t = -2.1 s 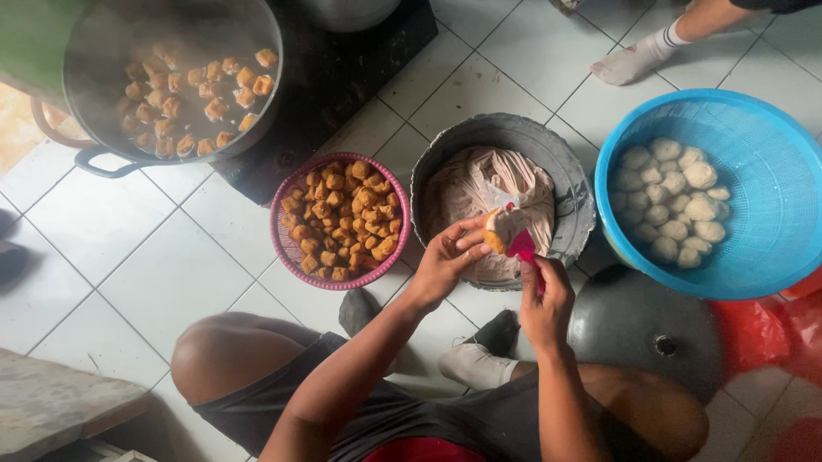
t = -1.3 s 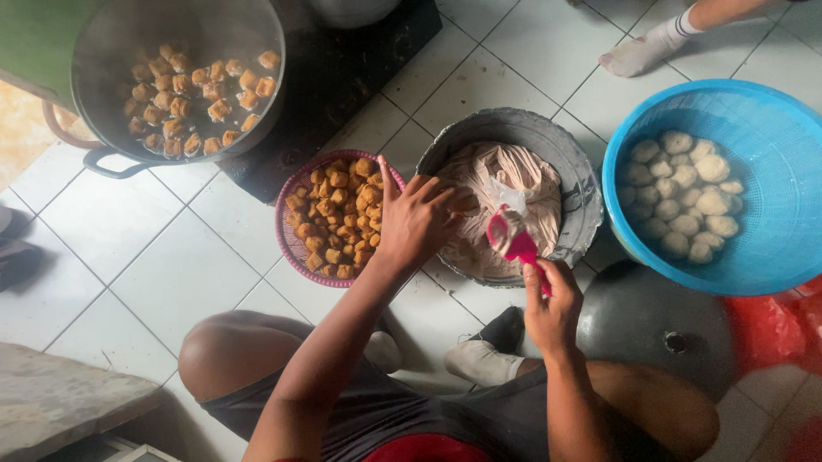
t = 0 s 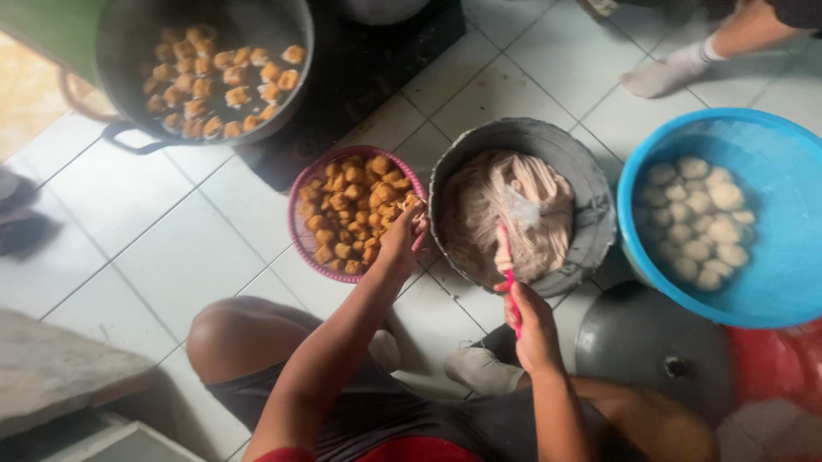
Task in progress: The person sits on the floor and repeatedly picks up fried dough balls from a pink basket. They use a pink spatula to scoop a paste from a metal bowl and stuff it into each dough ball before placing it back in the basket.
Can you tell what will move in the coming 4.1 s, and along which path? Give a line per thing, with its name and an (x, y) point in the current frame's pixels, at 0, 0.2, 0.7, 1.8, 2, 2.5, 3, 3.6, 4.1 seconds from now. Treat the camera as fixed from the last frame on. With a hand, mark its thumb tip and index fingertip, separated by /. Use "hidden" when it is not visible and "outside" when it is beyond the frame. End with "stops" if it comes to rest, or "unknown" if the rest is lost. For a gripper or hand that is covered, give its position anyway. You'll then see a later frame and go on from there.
pink spatula: (509, 273) (523, 281) (518, 285) (529, 292) (519, 283) (535, 254) (529, 260) (522, 261) (524, 255)
fried dough ball: (414, 207) (351, 186) hidden hidden hidden hidden hidden hidden hidden
fried dough ball: hidden hidden hidden hidden hidden (502, 262) (475, 270) (471, 234) (507, 249)
left hand: (420, 199)/(428, 205) (354, 186)/(361, 190) (290, 151)/(288, 143) (349, 212)/(340, 207) (387, 218)/(378, 197) (492, 288)/(488, 262) (479, 270)/(482, 253) (482, 228)/(484, 229) (502, 272)/(502, 218)
right hand: (518, 289)/(500, 292) (531, 292)/(513, 295) (527, 293)/(506, 299) (535, 299)/(515, 302) (515, 293)/(505, 297) (488, 272)/(506, 263) (494, 280)/(503, 271) (530, 269)/(502, 275) (528, 271)/(516, 272)

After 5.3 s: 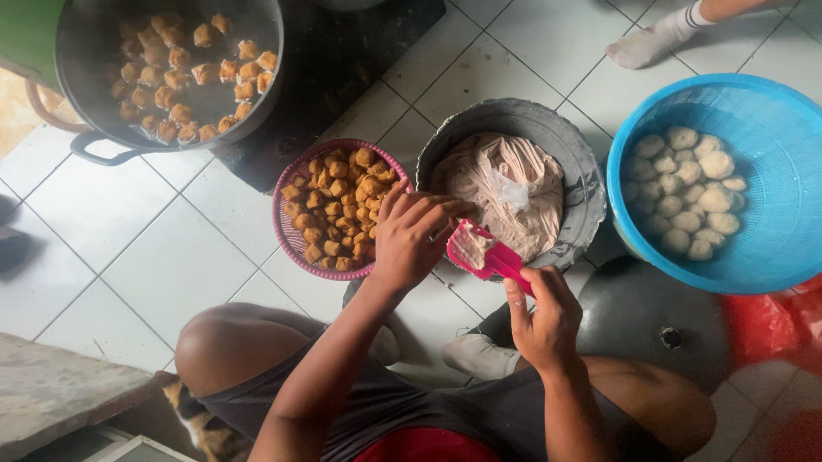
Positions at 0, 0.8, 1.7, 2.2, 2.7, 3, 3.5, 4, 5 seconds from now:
pink spatula: (503, 262) (497, 262) (522, 264) (505, 268) (491, 279) (502, 267) (516, 270) (512, 258) (512, 256)
fried dough ball: hidden hidden hidden hidden hidden hidden hidden (481, 265) (490, 228)
left hand: (453, 225)/(464, 205) (470, 230)/(459, 205) (254, 170)/(261, 165) (349, 225)/(348, 209) (354, 238)/(357, 242) (372, 245)/(368, 241) (392, 235)/(393, 232) (478, 269)/(481, 259) (486, 237)/(486, 213)
right hand: (510, 281)/(520, 275) (512, 282)/(501, 290) (530, 267)/(514, 279) (520, 277)/(514, 268) (505, 279)/(496, 275) (509, 277)/(504, 276) (506, 282)/(504, 282) (483, 277)/(489, 266) (518, 265)/(500, 264)

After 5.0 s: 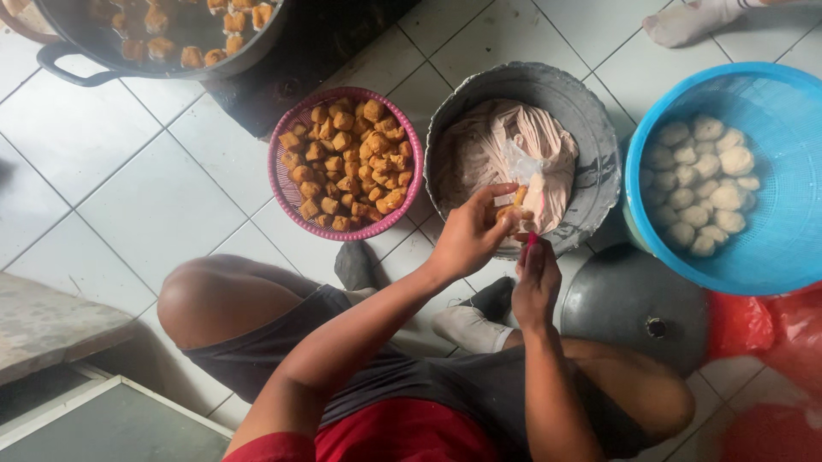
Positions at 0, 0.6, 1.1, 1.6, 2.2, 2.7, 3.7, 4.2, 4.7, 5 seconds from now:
pink spatula: (532, 236) (567, 238) (548, 230) (536, 234) (542, 239) (541, 242) (518, 263) (482, 245) (508, 245) (532, 242)
fried dough ball: (516, 205) (515, 213) (524, 209) (534, 204) (385, 148) hidden hidden hidden hidden hidden
left hand: (512, 215)/(514, 189) (513, 228)/(520, 192) (507, 198)/(522, 178) (527, 214)/(538, 186) (391, 157)/(382, 137) (233, 32)/(200, 20) (345, 209)/(339, 194) (343, 213)/(338, 207) (444, 235)/(446, 222) (499, 272)/(501, 254)
right hand: (537, 247)/(517, 243) (567, 252)/(578, 246) (554, 254)/(565, 247) (553, 256)/(536, 254) (547, 260)/(536, 258) (547, 257)/(533, 257) (532, 265)/(531, 265) (490, 257)/(484, 253) (495, 256)/(498, 264) (515, 252)/(512, 252)

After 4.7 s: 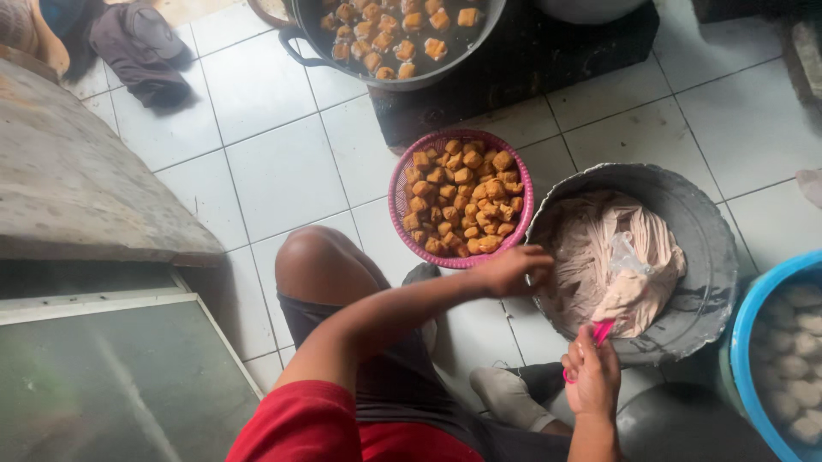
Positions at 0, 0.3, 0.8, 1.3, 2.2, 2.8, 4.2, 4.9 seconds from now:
pink spatula: (605, 323) (635, 331) (629, 329) (615, 331) (643, 329) (658, 341) (623, 340) (640, 340)
fried dough ball: hidden hidden (589, 323) (594, 276) (615, 297) (618, 262) (487, 163) hidden
left hand: (539, 286)/(547, 275) (593, 345)/(603, 329) (585, 326)/(591, 321) (585, 273)/(580, 277) (603, 309)/(624, 272) (595, 272)/(622, 248) (499, 166)/(492, 168) (460, 214)/(454, 194)
right hand: (587, 328)/(587, 337) (613, 332)/(608, 331) (606, 330)/(597, 335) (627, 341)/(585, 337) (632, 343)/(639, 340) (650, 359)/(654, 357) (634, 343)/(607, 334) (654, 342)/(624, 336)

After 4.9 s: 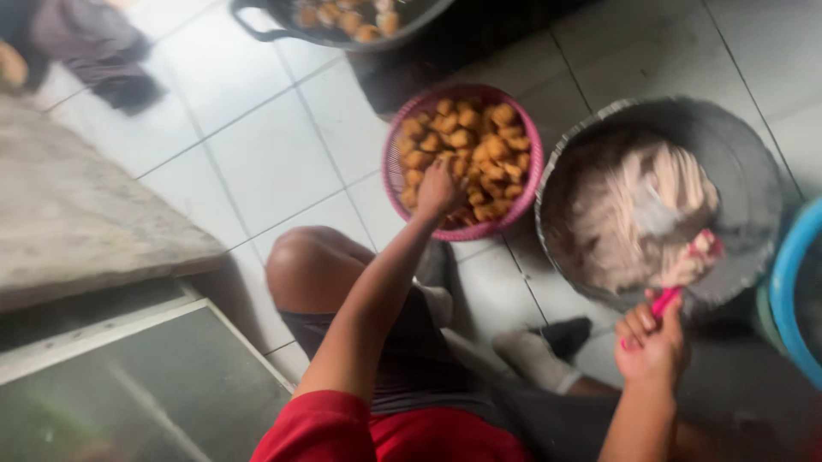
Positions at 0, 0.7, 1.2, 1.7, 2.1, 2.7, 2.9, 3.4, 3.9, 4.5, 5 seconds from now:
pink spatula: (668, 295) (657, 277) (687, 266) (694, 271) (686, 262) (664, 264) (663, 278) (696, 279) (723, 282) (686, 293) (702, 293)
fried dough ball: hidden hidden (643, 265) (632, 270) (611, 247) (648, 245) (631, 227) (664, 263) (646, 221) (655, 228) (663, 234)
left hand: (462, 175)/(454, 153) (557, 217)/(567, 199) (629, 255)/(631, 247) (624, 271)/(627, 269) (625, 259)/(629, 256) (631, 250)/(660, 236) (613, 225)/(636, 223) (639, 284)/(687, 236) (628, 238)/(653, 209) (647, 226)/(664, 210) (634, 248)/(669, 226)
right hand: (683, 296)/(650, 292) (637, 282)/(627, 289) (641, 273)/(649, 267) (648, 277)/(651, 276) (646, 272)/(644, 273) (656, 283)/(636, 282) (660, 299)/(653, 300) (690, 301)/(685, 299) (718, 308)/(707, 304) (680, 319)/(691, 318) (696, 321)/(691, 318)

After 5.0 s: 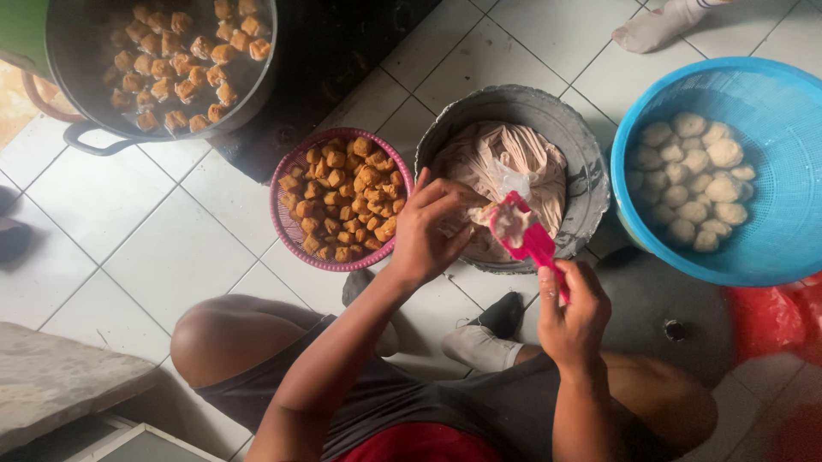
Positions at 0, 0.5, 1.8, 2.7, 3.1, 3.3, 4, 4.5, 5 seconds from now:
pink spatula: (538, 245) (504, 262) (501, 249) (500, 271) (488, 244) (498, 240) (515, 245) (533, 241) (525, 234)
fried dough ball: (483, 212) (432, 190) hidden hidden hidden hidden hidden hidden hidden
fried dough ball: hidden hidden hidden hidden hidden hidden (484, 208) (501, 228) (472, 196)
left hand: (471, 230)/(480, 204) (439, 201)/(433, 184) (355, 237)/(353, 221) (375, 226)/(371, 220) (459, 262)/(460, 252) (463, 263)/(458, 253) (481, 214)/(481, 218) (487, 248)/(494, 214) (475, 215)/(462, 188)
right hand: (542, 269)/(543, 268) (514, 277)/(498, 286) (514, 251)/(514, 253) (500, 287)/(502, 290) (459, 263)/(470, 253) (477, 258)/(479, 251) (529, 262)/(508, 268) (536, 256)/(536, 250) (525, 256)/(534, 251)

